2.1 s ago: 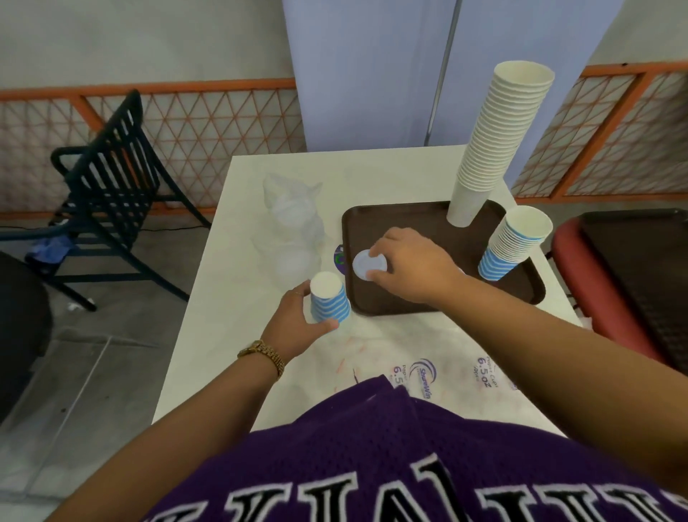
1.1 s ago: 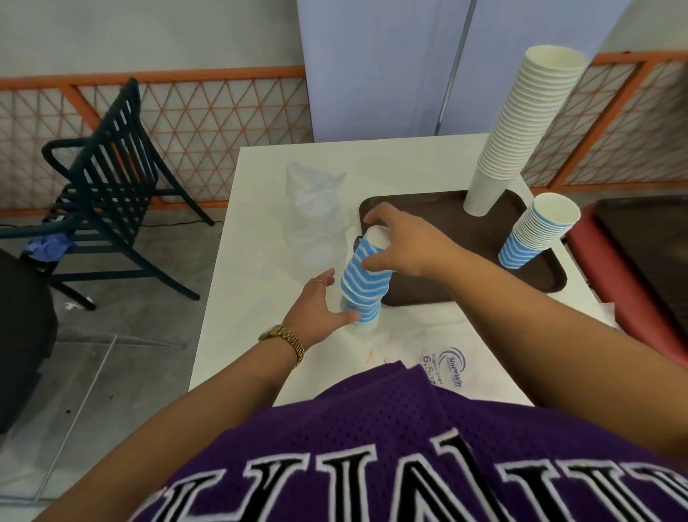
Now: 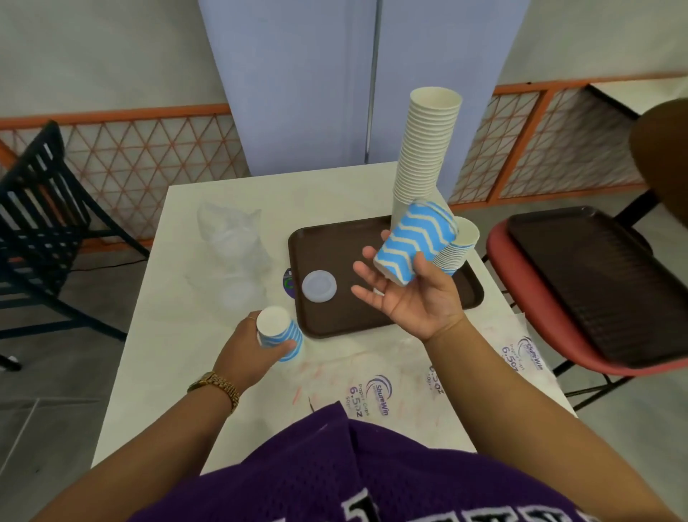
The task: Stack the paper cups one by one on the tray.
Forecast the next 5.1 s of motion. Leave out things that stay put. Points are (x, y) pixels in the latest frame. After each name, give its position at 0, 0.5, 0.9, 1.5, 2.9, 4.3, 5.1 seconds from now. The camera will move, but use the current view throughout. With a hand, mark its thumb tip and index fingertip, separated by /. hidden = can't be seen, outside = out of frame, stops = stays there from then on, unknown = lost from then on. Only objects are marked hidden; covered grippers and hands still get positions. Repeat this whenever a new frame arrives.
blue zigzag paper cup: (415, 243) (472, 199) (459, 232) (452, 236) (452, 236) hidden hidden
blue zigzag paper cup: (279, 332) (279, 332) (279, 332) (279, 332) (320, 260) (462, 222) (455, 231)
left hand: (295, 341)/(275, 314) (292, 342)/(273, 316) (293, 342)/(271, 316) (296, 350)/(263, 311) (294, 338)/(266, 302) (292, 337)/(272, 312) (278, 356)/(247, 316)
right hand: (405, 257)/(377, 239) (447, 209)/(481, 193) (448, 226)/(494, 202) (304, 297)/(304, 276) (340, 263)/(326, 270) (443, 219)/(489, 192) (277, 328)/(276, 300)

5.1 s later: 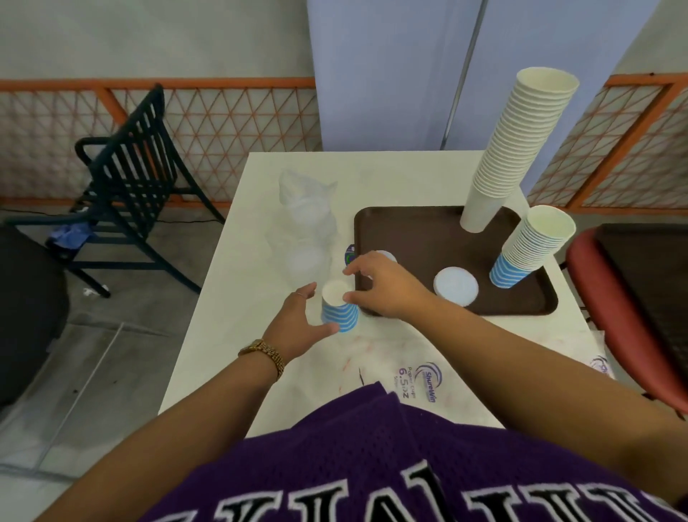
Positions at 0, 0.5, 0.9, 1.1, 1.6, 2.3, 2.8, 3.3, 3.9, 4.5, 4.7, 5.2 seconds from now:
blue zigzag paper cup: (340, 305) (333, 300) (350, 261) (386, 230) (443, 249) (571, 196) (552, 225) stops
blue zigzag paper cup: hidden hidden (338, 304) (338, 304) (338, 304) (338, 304) (338, 304) (336, 307) (344, 289) (404, 252) (437, 266) (499, 238)
left hand: (338, 324)/(313, 281) (328, 328)/(304, 281) (340, 322)/(320, 279) (346, 318)/(328, 281) (351, 313)/(334, 283) (352, 311)/(332, 285) (354, 321)/(331, 288) (326, 333)/(300, 291) (328, 328)/(308, 285) (350, 321)/(331, 280) (354, 319)/(335, 282) (355, 317)/(339, 288)
right hand: (343, 296)/(344, 270) (326, 297)/(328, 253) (355, 249)/(362, 218) (407, 241)/(394, 235) (438, 262)/(409, 242) (537, 209)/(580, 190) (487, 231)/(500, 216) (330, 327)/(329, 276) (332, 289)/(342, 251) (428, 256)/(399, 265) (432, 278)/(407, 278) (479, 237)/(491, 220)

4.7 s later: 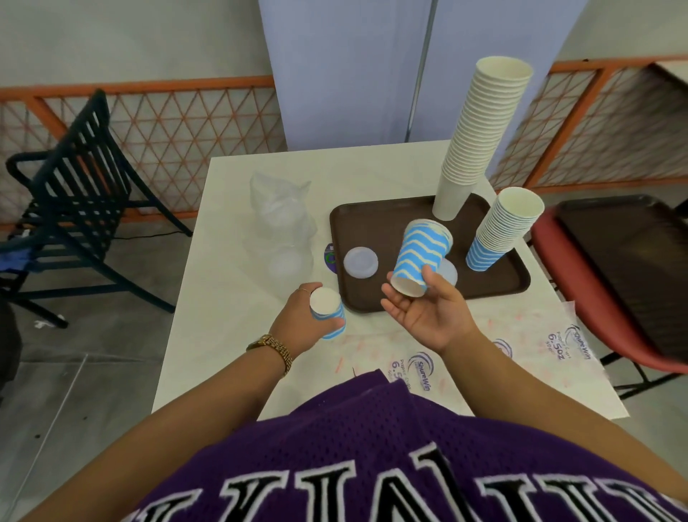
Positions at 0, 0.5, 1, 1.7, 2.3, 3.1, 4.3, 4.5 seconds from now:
blue zigzag paper cup: (420, 257) (476, 224) (543, 169) (522, 202) stops
blue zigzag paper cup: (328, 311) (328, 311) (328, 311) (328, 311) (325, 321) (327, 304) (365, 255) (412, 241)
left hand: (343, 319)/(320, 283) (344, 316)/(324, 289) (344, 312)/(322, 286) (333, 327)/(301, 288) (311, 334)/(283, 291) (329, 329)/(306, 281) (341, 333)/(311, 280) (339, 332)/(315, 285)
right hand: (419, 270)/(392, 272) (459, 225)/(467, 208) (511, 182)/(551, 160) (343, 299)/(340, 268) (317, 324)/(309, 289) (311, 294)/(326, 260) (390, 251)/(383, 249) (420, 266)/(393, 256)

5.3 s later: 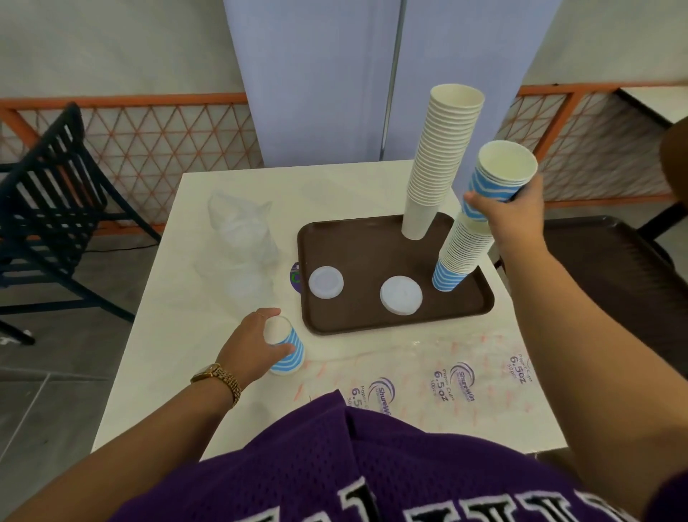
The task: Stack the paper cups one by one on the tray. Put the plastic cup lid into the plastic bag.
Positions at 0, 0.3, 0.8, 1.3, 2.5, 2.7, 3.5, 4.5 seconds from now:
blue zigzag paper cup: (498, 181) (495, 191) (483, 221) (487, 219) (487, 219) hidden hidden hidden
blue zigzag paper cup: (284, 344) (284, 344) (284, 344) (283, 351) (443, 219) (503, 184) (487, 212) (487, 212)
left hand: (293, 342)/(276, 308) (294, 341)/(278, 307) (293, 348)/(274, 307) (265, 365)/(244, 318) (410, 245)/(419, 210) (467, 209)/(483, 169) (439, 259)/(435, 232) (222, 242)/(225, 235)
right hand: (465, 196)/(507, 168) (462, 209)/(502, 187) (453, 225)/(500, 201) (279, 355)/(257, 314) (422, 242)/(456, 204) (479, 210)/(520, 169) (477, 270)/(503, 252) (271, 271)/(261, 238)

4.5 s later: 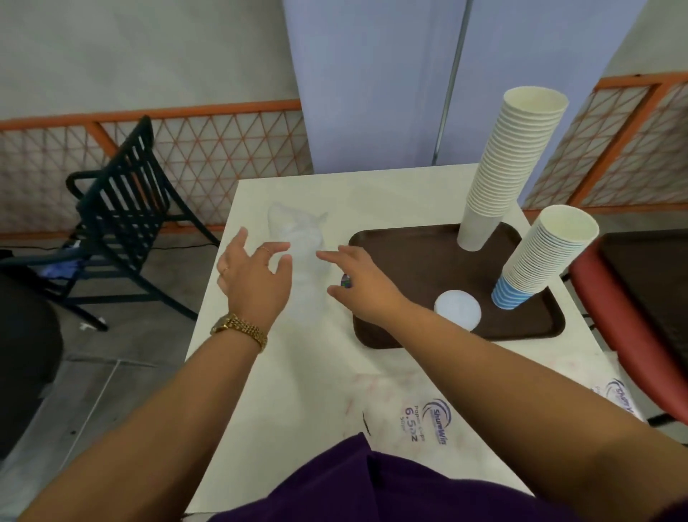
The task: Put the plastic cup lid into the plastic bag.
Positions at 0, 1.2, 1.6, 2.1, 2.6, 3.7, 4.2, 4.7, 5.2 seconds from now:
clear plastic bag of cup lids: (302, 288) (484, 397) (527, 435) (511, 416) (506, 420) (573, 398) (576, 451) (529, 411) (579, 423)
left hand: (284, 255)/(286, 248) (453, 376)/(452, 324) (514, 424)/(500, 373) (459, 407)/(463, 420) (481, 425)/(495, 427) (520, 443)/(532, 439) (617, 448)/(586, 429) (574, 429)/(550, 397) (594, 431)/(565, 392)
right hand: (329, 285)/(320, 251) (533, 378)/(521, 376) (582, 421)/(569, 416) (526, 398)/(518, 409) (530, 415)/(522, 417) outside/(579, 417) (641, 458)/(558, 421) (612, 479)/(607, 457) (663, 445)/(596, 420)

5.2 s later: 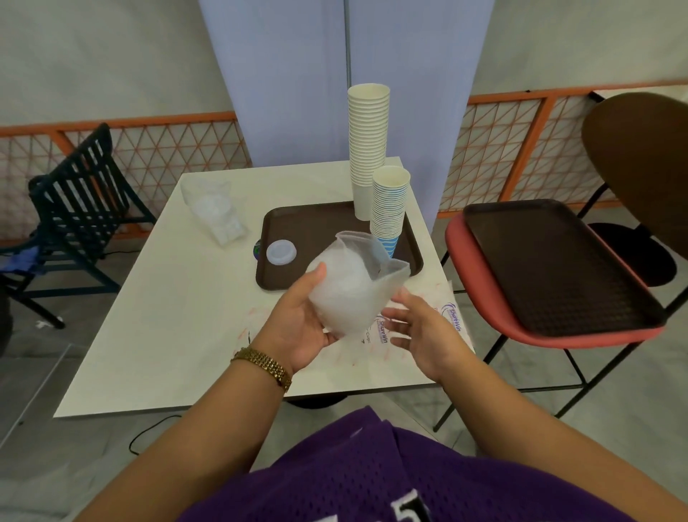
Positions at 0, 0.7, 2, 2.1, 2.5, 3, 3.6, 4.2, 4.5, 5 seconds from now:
clear plastic bag of cup lids: (350, 286) (357, 296) (362, 313) (362, 313) (342, 304) (337, 296) (353, 307) (370, 286) (343, 281) (261, 265)
left hand: (326, 268)/(341, 266) (316, 298)/(322, 296) (366, 286)/(338, 275) (365, 290)/(339, 280) (334, 290)/(344, 289) (321, 278)/(337, 274) (349, 282)/(348, 285) (316, 309)/(312, 303) (316, 257)/(309, 264) (249, 245)/(263, 251)
right hand: (396, 293)/(384, 299) (376, 279)/(345, 284) (365, 298)/(357, 284) (365, 297)/(356, 285) (378, 281)/(355, 294) (389, 312)/(390, 311) (363, 294)/(349, 292) (391, 277)/(365, 277) (348, 275)/(342, 275) (263, 286)/(287, 264)

